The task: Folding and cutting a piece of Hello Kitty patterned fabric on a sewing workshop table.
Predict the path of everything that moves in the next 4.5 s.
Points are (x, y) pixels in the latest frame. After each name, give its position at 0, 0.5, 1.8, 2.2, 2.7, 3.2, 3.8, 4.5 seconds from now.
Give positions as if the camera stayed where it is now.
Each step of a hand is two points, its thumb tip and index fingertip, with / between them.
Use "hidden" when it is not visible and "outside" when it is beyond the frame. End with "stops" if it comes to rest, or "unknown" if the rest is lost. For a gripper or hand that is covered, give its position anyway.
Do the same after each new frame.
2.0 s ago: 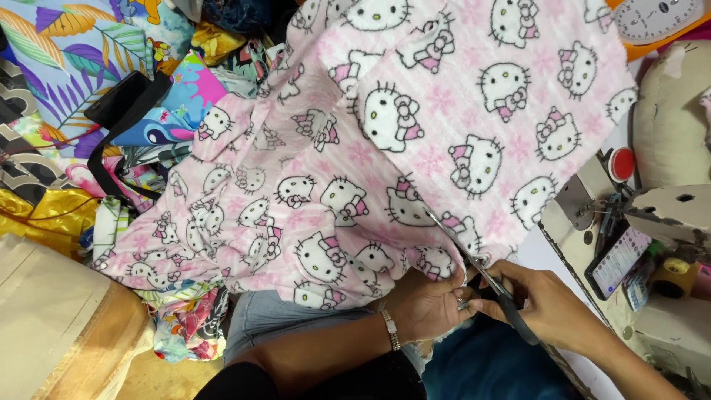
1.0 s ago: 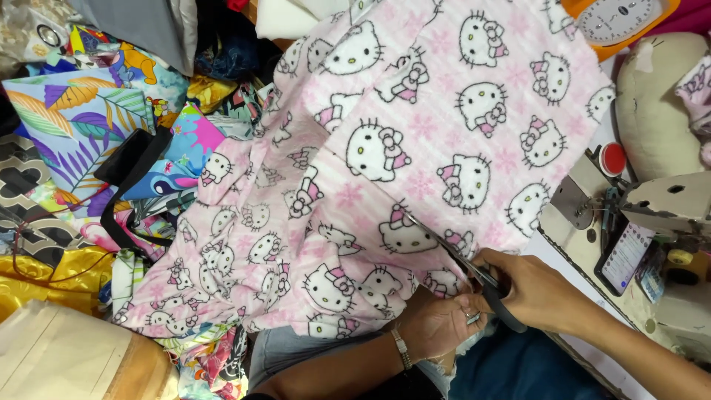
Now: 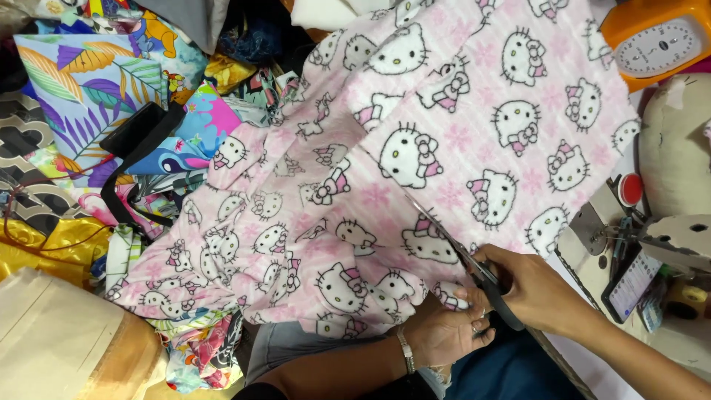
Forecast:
black-handled scissors: (472, 267) (462, 257) (435, 229) (423, 219) (412, 210) stops
pink Hello Kitty fleece fabric: (369, 191) (368, 187) (365, 181) stops
left hand: (483, 307)/(474, 301) (482, 301)/(484, 294) (481, 303)/(475, 304) (480, 301)/(475, 303) (480, 300)/(473, 302) (480, 299)/(473, 301) (479, 301)/(488, 303) (478, 302)/(481, 304)
right hand: (462, 292)/(475, 283) (448, 282)/(467, 275) (413, 248)/(430, 239) (401, 238)/(419, 233) (390, 231)/(409, 223) (385, 224)/(409, 226) (391, 229)/(404, 227) (393, 229)/(407, 225)

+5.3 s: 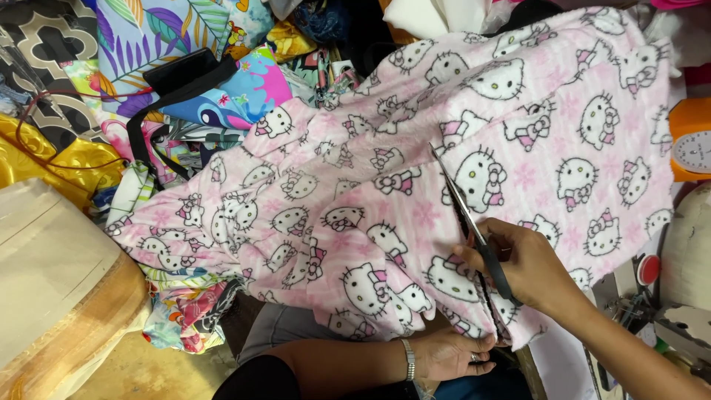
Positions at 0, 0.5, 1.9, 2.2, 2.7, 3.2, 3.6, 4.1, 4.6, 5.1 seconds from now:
black-handled scissors: (479, 239) (529, 353) (460, 250) (457, 224) (622, 261) (635, 203) (641, 223) (687, 227) (677, 192) (671, 196)
pink Hello Kitty fleece fabric: (413, 191) (425, 187) (417, 187) (411, 184) (426, 191) (490, 201) (502, 221) (470, 216) (495, 207) (485, 199)
left hand: (495, 340)/(493, 341) (415, 289)/(413, 302) (397, 200)/(400, 189) (399, 203)/(404, 196) (472, 190)/(494, 180) (593, 71)/(608, 46) (572, 147)/(590, 114) (598, 38)/(582, 25) (630, 48)/(634, 15) (627, 91)/(636, 66)
right hand: (458, 253)/(464, 250) (520, 377)/(509, 350) (441, 265)/(440, 252) (439, 241)/(441, 229) (579, 268)/(609, 248) (609, 211)/(654, 200) (600, 233)/(649, 231) (643, 239)/(693, 230) (642, 202)/(684, 199) (629, 203)/(675, 204)

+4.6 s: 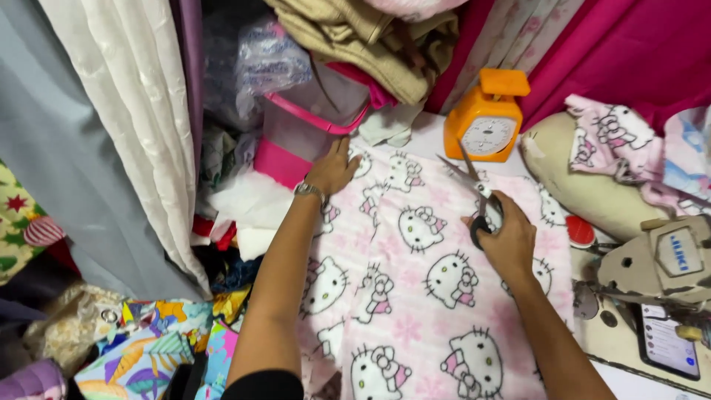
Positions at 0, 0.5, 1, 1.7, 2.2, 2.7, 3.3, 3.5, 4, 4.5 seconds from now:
black-handled scissors: (481, 194) (480, 202) (499, 225) outside outside outside outside outside outside outside
pink Hello Kitty fleece fabric: (409, 306) (393, 311) (376, 351) (344, 360) (329, 378) (316, 391) (314, 388) (316, 387) (319, 383) (309, 393)
left hand: (360, 158)/(349, 138) (386, 175)/(379, 157) (324, 223)/(320, 200) (333, 376)/(339, 363) (334, 395)/outside (328, 399)/outside (329, 398)/outside (330, 396)/outside outside/(336, 394) outside
right hand: (470, 222)/(493, 191) (463, 231)/(491, 201) (473, 246)/(501, 215) outside outside outside outside outside outside outside

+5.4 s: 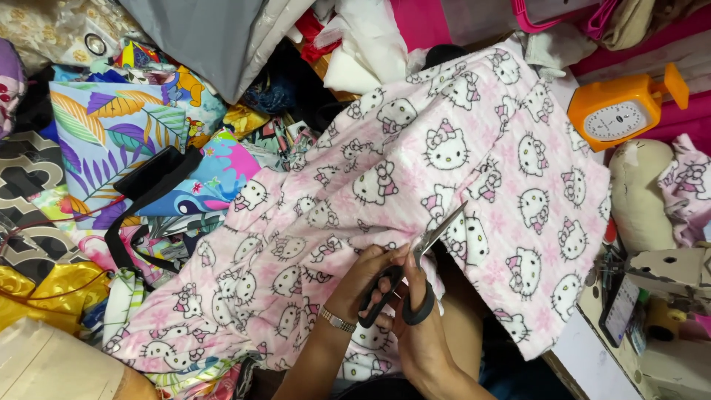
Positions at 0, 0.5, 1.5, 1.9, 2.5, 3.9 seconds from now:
black-handled scissors: (412, 261) (407, 265) (427, 251) (431, 257) (453, 228) (484, 193)
pink Hello Kitty fleece fabric: (389, 217) (385, 216) (401, 214) (396, 216) (404, 215) (422, 208)
left hand: (408, 245)/(396, 266) (392, 243)/(388, 273) (423, 237)/(427, 218) (422, 239)/(421, 227) (417, 238)/(421, 234) (420, 240)/(416, 237)
right hand: (411, 257)/(390, 265) (402, 261)/(389, 274) (428, 250)/(401, 250) (426, 249)/(415, 266) (458, 221)/(430, 230) (490, 176)/(462, 195)

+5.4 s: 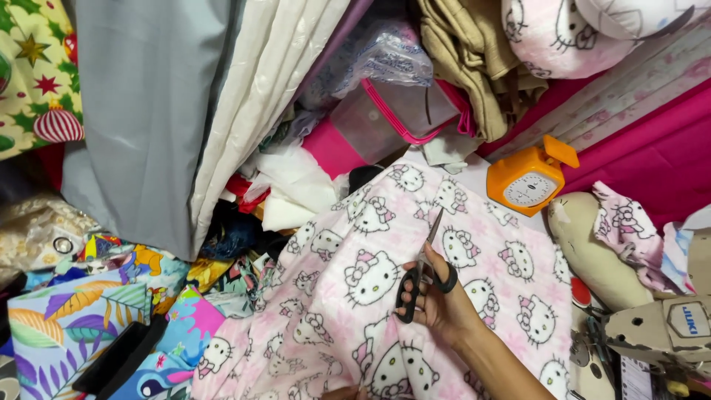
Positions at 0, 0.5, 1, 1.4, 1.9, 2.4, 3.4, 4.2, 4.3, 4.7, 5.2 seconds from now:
black-handled scissors: (427, 261) (430, 253) (426, 262) (429, 249) (436, 239) (443, 225) (439, 219) (447, 210) (447, 209) (450, 213) (449, 215)
pink Hello Kitty fleece fabric: hidden hidden (402, 313) (414, 310) (422, 303) (422, 301) (421, 300) (422, 296) (423, 297) (423, 296) (434, 297)
right hand: (426, 245)/(406, 265) (426, 238)/(414, 257) (423, 244)/(406, 261) (424, 237)/(411, 252) (432, 228)/(418, 244) (437, 211)/(427, 226) (435, 205)/(422, 222) (445, 194)/(432, 209) (449, 192)/(431, 208) (445, 199)/(435, 212) (449, 202)/(432, 216)

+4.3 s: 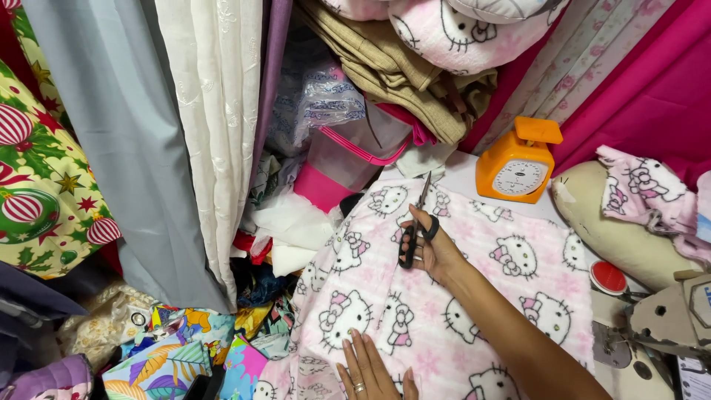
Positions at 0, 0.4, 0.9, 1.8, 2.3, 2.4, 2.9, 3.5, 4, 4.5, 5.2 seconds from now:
black-handled scissors: (418, 222) (420, 226) (422, 228) (423, 214) (428, 204) (428, 204) (431, 201) (446, 202) (616, 379) outside outside
pink Hello Kitty fleece fabric: (405, 317) (406, 316) (410, 317) (410, 313) (413, 309) (413, 308) (414, 309) (424, 323) (440, 351) (430, 381) (439, 395)
left hand: (408, 366)/(364, 337) (410, 365)/(365, 336) (428, 335)/(386, 299) (426, 333)/(385, 299) (428, 334)/(386, 297) (428, 333)/(387, 298) (429, 335)/(387, 299) (426, 342)/(385, 302) (349, 359)/(345, 333) (364, 397)/(356, 386) outside/(393, 394)
right hand: (411, 207)/(405, 224) (408, 215)/(407, 228) (412, 217)/(406, 233) (409, 204)/(409, 217) (412, 196)/(412, 210) (414, 192)/(412, 208) (415, 192)/(415, 207) (421, 193)/(418, 209) outside/(580, 367) outside outside/(436, 372)

